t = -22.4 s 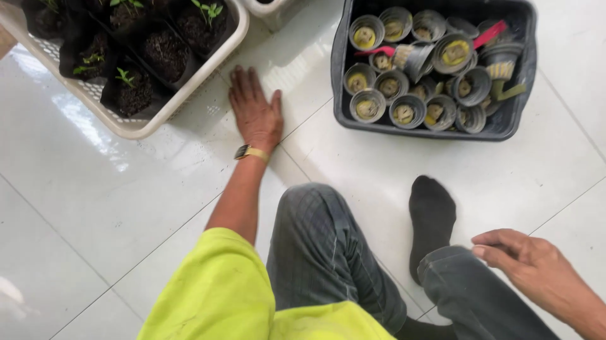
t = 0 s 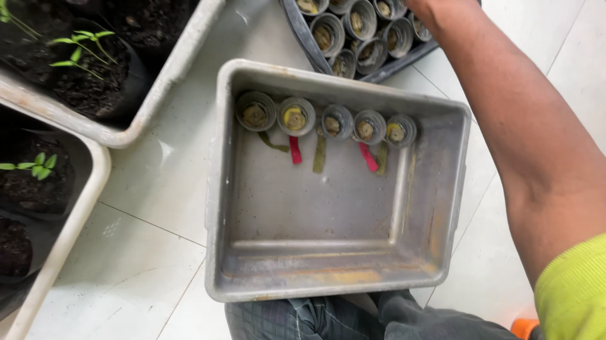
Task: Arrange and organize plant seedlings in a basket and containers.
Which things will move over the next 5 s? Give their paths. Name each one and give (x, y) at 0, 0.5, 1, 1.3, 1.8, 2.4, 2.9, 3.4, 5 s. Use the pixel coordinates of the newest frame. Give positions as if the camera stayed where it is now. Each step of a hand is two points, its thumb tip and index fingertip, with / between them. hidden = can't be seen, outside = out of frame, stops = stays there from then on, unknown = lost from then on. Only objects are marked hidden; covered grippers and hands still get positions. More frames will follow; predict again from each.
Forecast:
small black net pot with yellow sponge and green wick: hidden hidden (327, 188) (358, 166) (328, 155) (311, 146) (322, 144) (314, 164) (255, 143)

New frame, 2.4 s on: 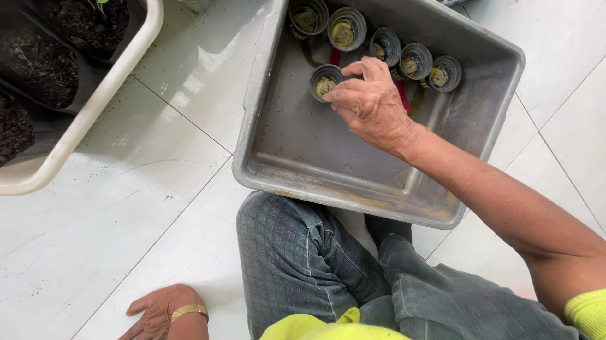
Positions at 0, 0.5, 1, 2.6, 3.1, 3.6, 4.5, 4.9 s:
small black net pot with yellow sponge and green wick: (326, 84) (338, 82) (334, 91) (284, 53) stops
small gray net pot with yellow sponge and green wick: hidden hidden hidden hidden hidden (383, 39) (347, 88) (339, 75)
right hand: (352, 94)/(355, 86) (363, 100)/(363, 91) (355, 112)/(351, 102) unknown

